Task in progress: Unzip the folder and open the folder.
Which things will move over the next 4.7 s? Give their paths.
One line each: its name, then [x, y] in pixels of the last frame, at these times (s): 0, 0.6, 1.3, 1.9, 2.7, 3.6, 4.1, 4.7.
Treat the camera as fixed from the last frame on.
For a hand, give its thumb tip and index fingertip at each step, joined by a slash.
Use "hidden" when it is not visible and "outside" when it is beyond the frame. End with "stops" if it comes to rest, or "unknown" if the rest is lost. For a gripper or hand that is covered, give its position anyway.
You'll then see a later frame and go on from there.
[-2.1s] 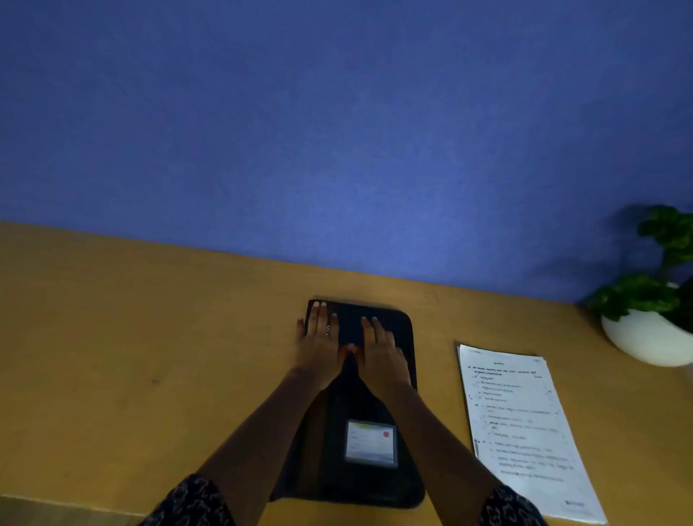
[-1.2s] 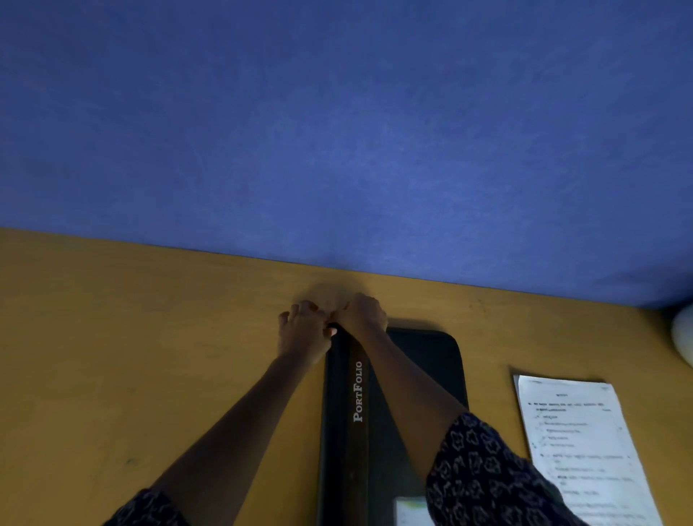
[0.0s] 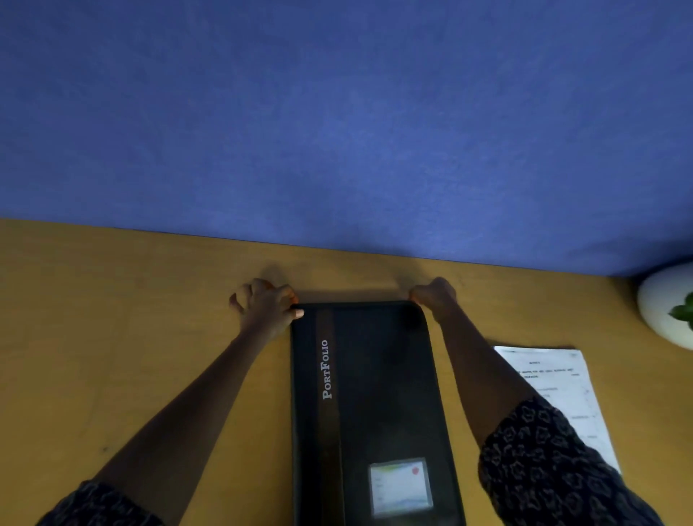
black zippered portfolio folder: [370, 410] [365, 415] [347, 410] [352, 393] [359, 390] [361, 396] [362, 394] [365, 392]
left hand: [300, 312]/[291, 302] [345, 309]/[340, 289] [416, 395]/[422, 338] outside/[423, 446] outside/[410, 516] outside outside outside
right hand: [414, 299]/[425, 299] [448, 343]/[437, 333] [449, 405]/[450, 399] [461, 518]/[464, 513] outside outside outside outside

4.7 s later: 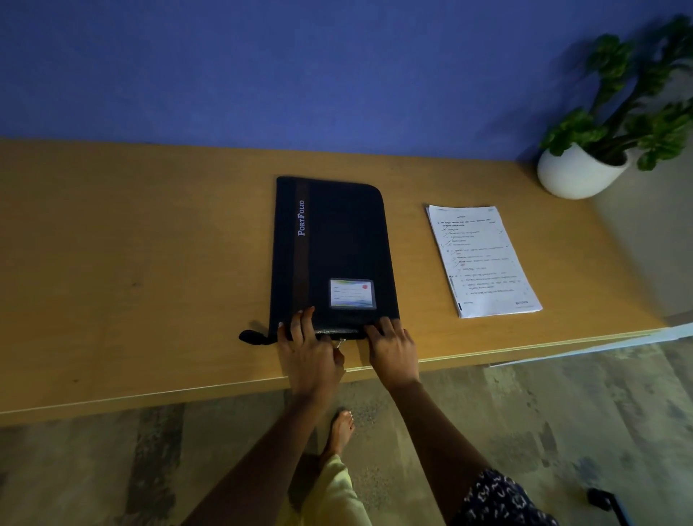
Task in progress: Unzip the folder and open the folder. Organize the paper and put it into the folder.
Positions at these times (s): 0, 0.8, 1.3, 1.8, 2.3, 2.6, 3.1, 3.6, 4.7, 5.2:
black zippered portfolio folder: [334, 256] [331, 261] [331, 260] [328, 249] [275, 257] [255, 261] [254, 265] [254, 264] [290, 258] [290, 258]
left hand: [339, 349]/[329, 348] [243, 370]/[234, 365] [264, 356]/[257, 327] [302, 341]/[280, 300] [234, 328]/[236, 334] [206, 331]/[208, 334] [199, 346]/[202, 352] [228, 340]/[234, 359] [461, 262]/[431, 259] [463, 261]/[453, 258]
right hand: [371, 355]/[369, 336] [376, 361]/[372, 341] [385, 319]/[401, 316] [386, 281]/[388, 279] [220, 295]/[227, 272] [311, 321]/[315, 298] [337, 334]/[353, 305] [357, 322]/[364, 302] [501, 275]/[524, 269] [512, 275]/[513, 266]

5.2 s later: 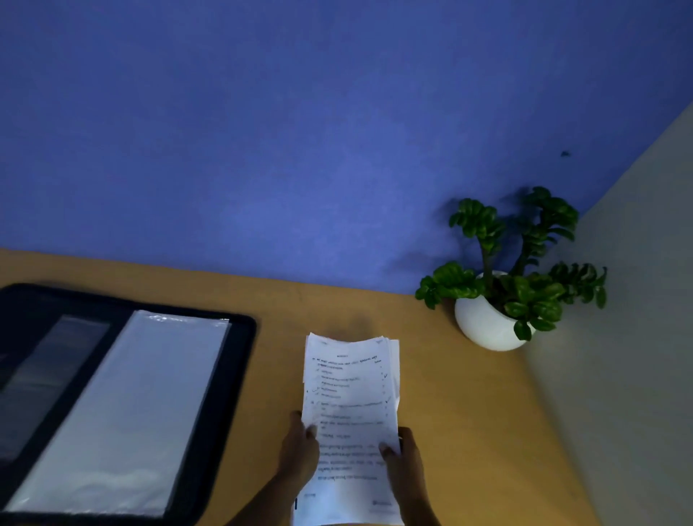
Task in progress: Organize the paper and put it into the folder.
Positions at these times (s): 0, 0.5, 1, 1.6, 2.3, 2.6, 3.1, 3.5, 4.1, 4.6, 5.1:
black zippered portfolio folder: [87, 401] [87, 401] [87, 401] [87, 401] [87, 401] [87, 401] [87, 401] [87, 401] [87, 401] [87, 401] [66, 403]
stack of printed white papers: [350, 425] [351, 389] [347, 389] [332, 397] [381, 397] [367, 417] [369, 408] [371, 407] [336, 413] [359, 388] [338, 375]
left hand: [311, 427]/[307, 418] [299, 405]/[291, 378] [290, 401]/[293, 389] [307, 423]/[303, 420] [258, 383]/[265, 379] [301, 388]/[311, 391] [289, 406]/[295, 396] [290, 401]/[293, 387] [268, 393]/[268, 391] [251, 396]/[227, 371] [228, 410]/[227, 382]
right hand: [382, 451]/[386, 439] [375, 417]/[389, 391] [384, 429]/[382, 421] [404, 397]/[387, 398] [437, 427]/[428, 422] [428, 438]/[416, 429] [418, 430]/[410, 417] [417, 433]/[411, 421] [393, 425]/[385, 420] [401, 418]/[399, 414] [376, 414]/[376, 406]

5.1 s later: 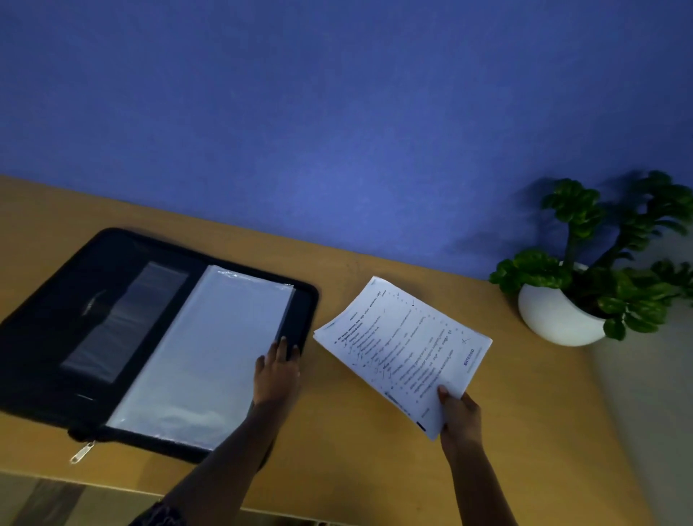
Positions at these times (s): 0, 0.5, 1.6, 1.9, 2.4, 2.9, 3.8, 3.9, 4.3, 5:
black zippered portfolio folder: [157, 342] [137, 343] [140, 342] [144, 338] [146, 338] [148, 339] [144, 339] [146, 339] [155, 335] [156, 330]
stack of printed white papers: [404, 349] [393, 354] [365, 377] [371, 374] [368, 370] [332, 349] [299, 385] [305, 389] [303, 392] [306, 372]
left hand: [294, 367]/[292, 341] [238, 436]/[258, 399] [239, 396]/[216, 386] [216, 387]/[217, 391] [227, 397]/[218, 389] [234, 398]/[205, 352] [259, 424]/[248, 386] [258, 392]/[242, 373] [246, 346]/[237, 342] [234, 312]/[239, 321]
right hand: [439, 392]/[438, 384] [418, 409]/[422, 401] [388, 433]/[389, 427] [396, 427]/[397, 421] [394, 422]/[396, 413] [373, 390]/[368, 382] [349, 415]/[345, 407] [350, 420]/[345, 415] [351, 423]/[346, 417] [358, 387]/[351, 382]

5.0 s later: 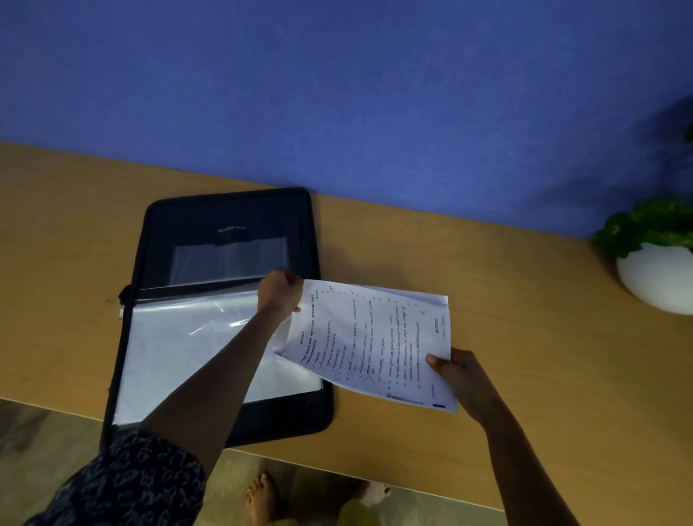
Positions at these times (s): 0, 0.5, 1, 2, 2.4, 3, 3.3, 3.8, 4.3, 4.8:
stack of printed white papers: [370, 342] [361, 347] [365, 348] [362, 352] [362, 352] [350, 343] [320, 339] [270, 344] [232, 347] [201, 352]
left hand: [294, 281]/[299, 289] [305, 306]/[293, 301] [313, 351]/[288, 347] [298, 384]/[287, 384] [293, 381]/[288, 386] [310, 372]/[307, 376] [307, 374]/[305, 378] [304, 376]/[301, 377] [302, 372]/[302, 378] [301, 378]/[300, 379]
right hand: [427, 359]/[419, 353] [419, 359]/[412, 345] [421, 361]/[415, 346] [426, 380]/[425, 358] [427, 377]/[425, 357] [417, 362]/[414, 344] [387, 354]/[385, 338] [350, 352]/[348, 344] [321, 365]/[313, 357] [292, 365]/[289, 368]

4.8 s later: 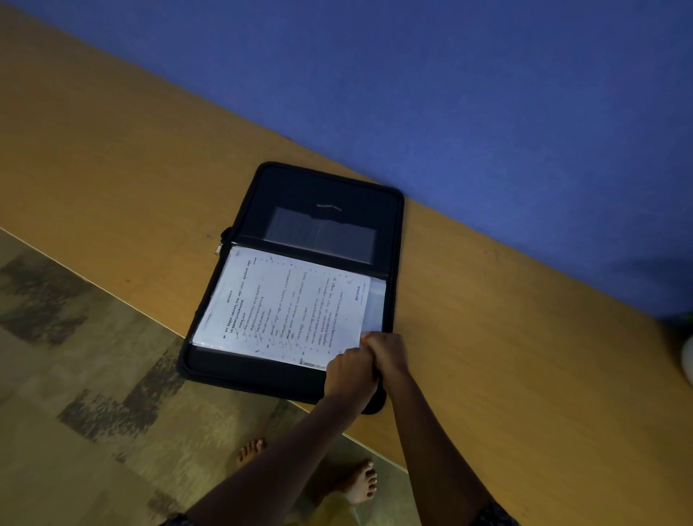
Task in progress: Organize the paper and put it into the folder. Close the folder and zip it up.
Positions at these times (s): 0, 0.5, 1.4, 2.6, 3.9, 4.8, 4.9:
black zippered portfolio folder: [309, 271] [305, 273] [304, 273] [313, 275] [383, 312] stops
left hand: [372, 359]/[368, 359] [352, 358]/[354, 360] [204, 320]/[192, 318] [216, 306]/[218, 313] [263, 344]/[288, 336] [285, 352]/[290, 345] [283, 355]/[287, 351]
right hand: [364, 345]/[360, 346] [367, 352]/[360, 351] [361, 412]/[360, 413] [382, 423]/[374, 427] [435, 391]/[426, 380] [312, 385]/[311, 381] [289, 371]/[287, 369]

